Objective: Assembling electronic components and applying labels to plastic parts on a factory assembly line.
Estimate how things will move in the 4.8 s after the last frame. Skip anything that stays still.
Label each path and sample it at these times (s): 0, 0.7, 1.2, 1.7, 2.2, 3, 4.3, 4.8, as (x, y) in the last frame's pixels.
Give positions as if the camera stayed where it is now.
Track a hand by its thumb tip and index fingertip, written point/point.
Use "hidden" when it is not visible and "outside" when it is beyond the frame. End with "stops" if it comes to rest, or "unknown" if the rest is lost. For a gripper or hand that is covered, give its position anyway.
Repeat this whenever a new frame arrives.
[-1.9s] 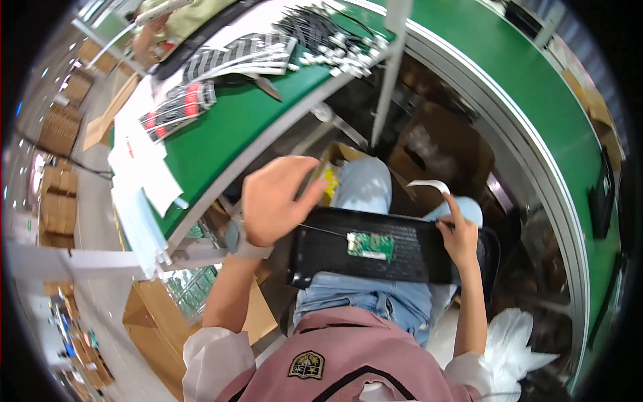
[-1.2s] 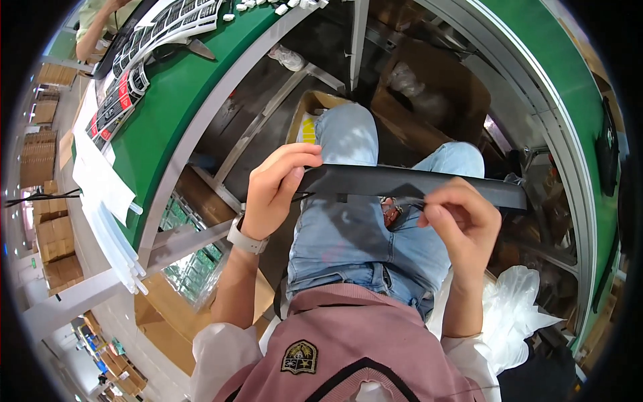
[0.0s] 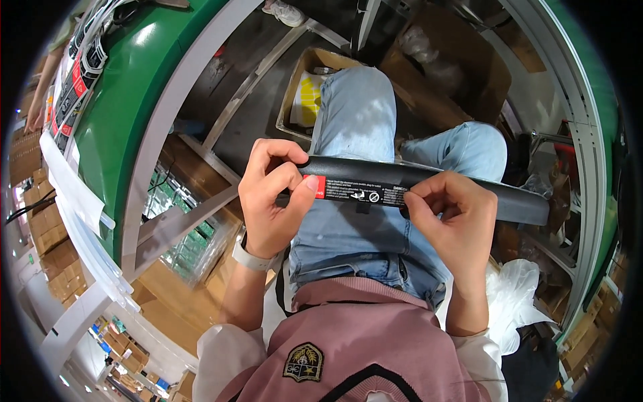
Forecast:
black plastic panel with circuit board: (407, 187) (407, 186) (420, 172) (402, 164) (427, 166) (427, 166) (436, 185) (89, 81)
black and red warning label: (357, 192) (357, 192) (352, 170) hidden hidden hidden hidden hidden
left hand: (313, 181)/(293, 193) (312, 181)/(276, 189) (321, 162)/(303, 151) (320, 131)/(322, 124) (321, 95)/(323, 81) (429, 207)/(409, 207) (320, 171)/(309, 138) (89, 221)/(86, 203)
right hand: (412, 198)/(418, 196) (409, 197)/(415, 194) (394, 193)/(382, 161) unknown

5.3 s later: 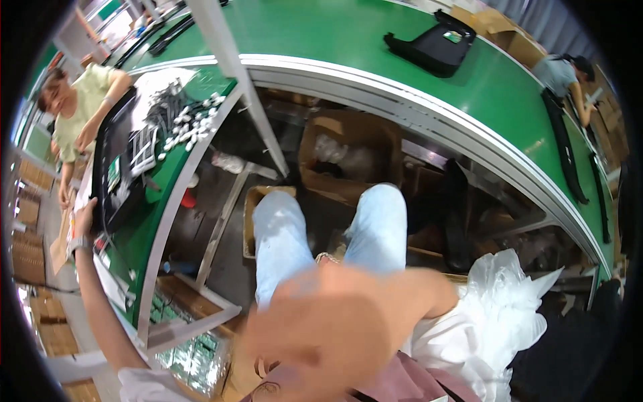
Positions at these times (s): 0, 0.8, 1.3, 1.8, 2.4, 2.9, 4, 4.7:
black plastic panel with circuit board: (119, 161) (81, 170) stops
black plastic panel with circuit board: (440, 46) (460, 52) (351, 299) (315, 274) (318, 278) (314, 272) (280, 283) (280, 283)
sheet of warning labels: (98, 230) (98, 230) (98, 230) (98, 230) (98, 230) (98, 230) (109, 216) (131, 248)
black cable with white connectors: hidden (122, 281) (252, 324) (211, 281) (212, 280) (218, 264) (196, 279) (196, 279)
left hand: (90, 198)/(93, 208) (133, 288)/(109, 259) (259, 316)/(263, 303) (267, 287)/(266, 279) (272, 290)/(269, 284) (271, 280)/(277, 271) (99, 225)/(91, 234) (123, 237)/(113, 232)
right hand: (321, 374)/(283, 359) (490, 120)/(486, 109) (434, 234)/(425, 228) (355, 241)/(347, 233) (329, 267)/(321, 255) (326, 271)/(316, 255) (208, 340)/(193, 337) (127, 229)/(110, 222)

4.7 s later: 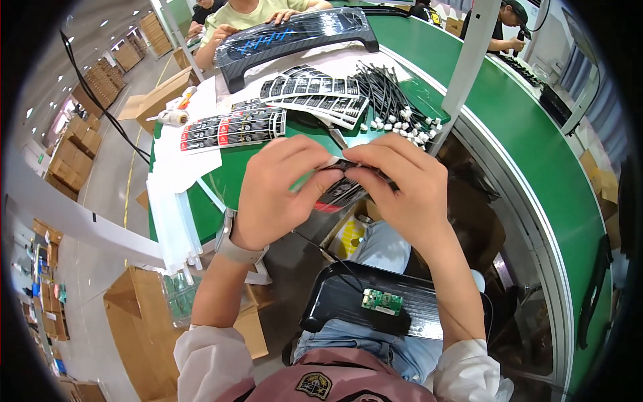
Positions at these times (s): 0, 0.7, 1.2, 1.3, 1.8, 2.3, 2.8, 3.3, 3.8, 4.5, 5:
black plastic panel with circuit board: (397, 305) (397, 305) (397, 305) (397, 305) (397, 305) (397, 305) (398, 303) (416, 293) (410, 296) (399, 302) (394, 307)
black and red warning label: hidden hidden hidden hidden hidden hidden (429, 227) (472, 254) (391, 286) (373, 295) (368, 300)
sheet of warning labels: (337, 191) (350, 216) (352, 202) (353, 204) (358, 203) (350, 211) (259, 135) (257, 141) stops
left hand: (334, 174)/(330, 161) (363, 175)/(352, 176) (359, 179)/(352, 175) (360, 182)/(354, 177) (373, 184)/(364, 176) (364, 170)/(358, 169) (252, 100)/(237, 91) (375, 260)/(369, 257) (352, 274)/(356, 283) (348, 279)/(338, 279) (343, 285)/(330, 284)
right hand: (353, 174)/(352, 154) (374, 197)/(381, 185) (369, 198)/(376, 182) (371, 198)/(378, 185) (383, 195)/(391, 188) (381, 192)/(387, 180) (441, 282)/(451, 248) (456, 308)/(473, 286) (418, 307)/(420, 302) (400, 305)/(405, 307) (394, 309)/(400, 310)

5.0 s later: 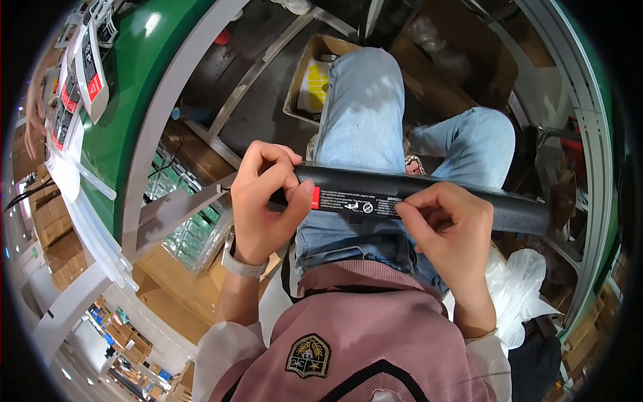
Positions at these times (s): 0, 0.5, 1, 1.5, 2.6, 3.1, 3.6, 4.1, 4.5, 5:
black plastic panel with circuit board: (402, 197) (405, 200) (415, 194) (459, 168) outside stops
black plastic panel with circuit board: hidden hidden hidden hidden hidden (594, 133) (400, 167) (395, 159) (401, 157) (443, 178)
left hand: (308, 185)/(286, 194) (305, 189)/(271, 194) (307, 180)/(273, 186) (239, 208)/(244, 175) (69, 116)/(68, 91) (491, 109)/(499, 79) (286, 153)/(296, 138) (272, 133)/(271, 127) (290, 128)/(291, 118) (393, 67)/(435, 98)
right hand: (403, 207)/(412, 207) (402, 208)/(409, 210) (395, 227)/(394, 194) (452, 336)/(445, 344) (606, 124)/(609, 125) (527, 313)/(575, 281) outside unknown

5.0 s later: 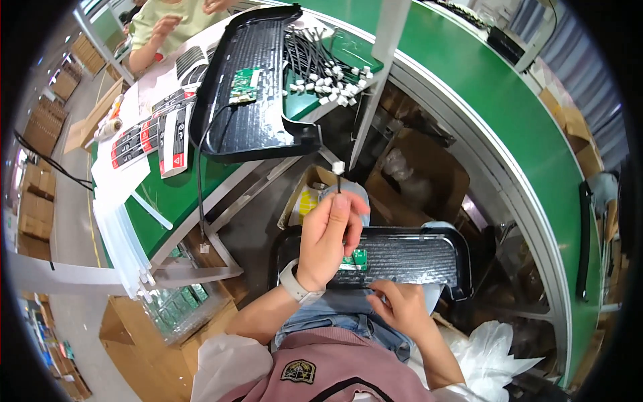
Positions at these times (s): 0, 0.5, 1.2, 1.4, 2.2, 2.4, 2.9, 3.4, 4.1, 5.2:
black plastic panel with circuit board: (380, 259) (380, 259) (367, 260) (368, 261) (371, 259) (353, 263) (342, 264) (342, 264) (342, 264) (373, 251)
black and red warning label: hidden hidden hidden hidden hidden hidden hidden hidden (293, 170) (393, 281)
sheet of warning labels: (174, 141) (174, 141) (174, 141) (174, 141) (174, 141) (174, 141) (185, 142) (235, 194) (234, 164) (163, 157)
black cable with white connectors: (339, 186) (288, 219) (250, 243) (241, 245) (307, 205) (296, 218) (258, 265) (258, 265) (258, 265) hidden
left hand: (343, 195)/(364, 208) (356, 276)/(362, 262) (315, 255)/(314, 250) (314, 257)/(313, 251) (343, 256)/(345, 251) (224, 157)/(220, 146) (178, 127)/(168, 117) (223, 165)/(213, 151) (206, 120)/(203, 118) (291, 234)/(301, 222)
right hand: (377, 293)/(379, 284) (376, 272)/(377, 274) (357, 258)/(365, 245) (357, 259)/(364, 246) (359, 260)/(362, 248) (364, 248)/(365, 239) (321, 225)/(318, 220) (266, 169)/(255, 148) (348, 170)/(355, 164) (425, 274)/(434, 263)

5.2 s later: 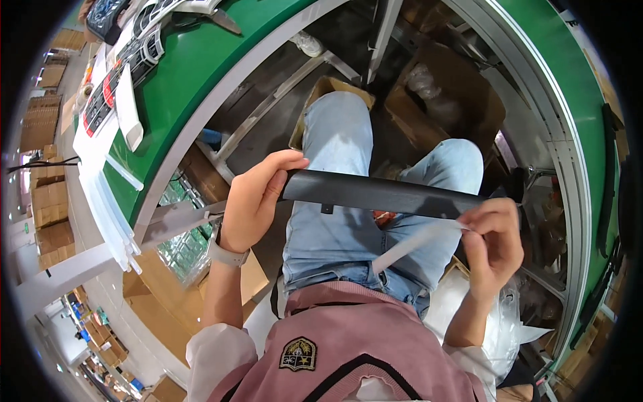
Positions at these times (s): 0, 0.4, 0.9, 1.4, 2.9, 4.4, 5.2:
black plastic panel with circuit board: (392, 195) (364, 194) (362, 199) (360, 199) (489, 180) outside outside
black plastic panel with circuit board: hidden hidden hidden hidden hidden (598, 133) (366, 228)
black and red warning label: (414, 241) (326, 201) (327, 208) (326, 209) hidden hidden hidden
left hand: (285, 171)/(297, 155) (275, 193)/(285, 192) (289, 194)/(276, 201) (291, 198)/(267, 206) (142, 263)/(139, 256) (540, 124)/(538, 123) (292, 187)/(307, 173)
right hand: (456, 239)/(469, 226) (377, 204)/(386, 203) (370, 212)/(381, 213) (369, 211)/(380, 214) (558, 272)/(565, 265) (534, 172)/(545, 155) (453, 196)/(450, 191)

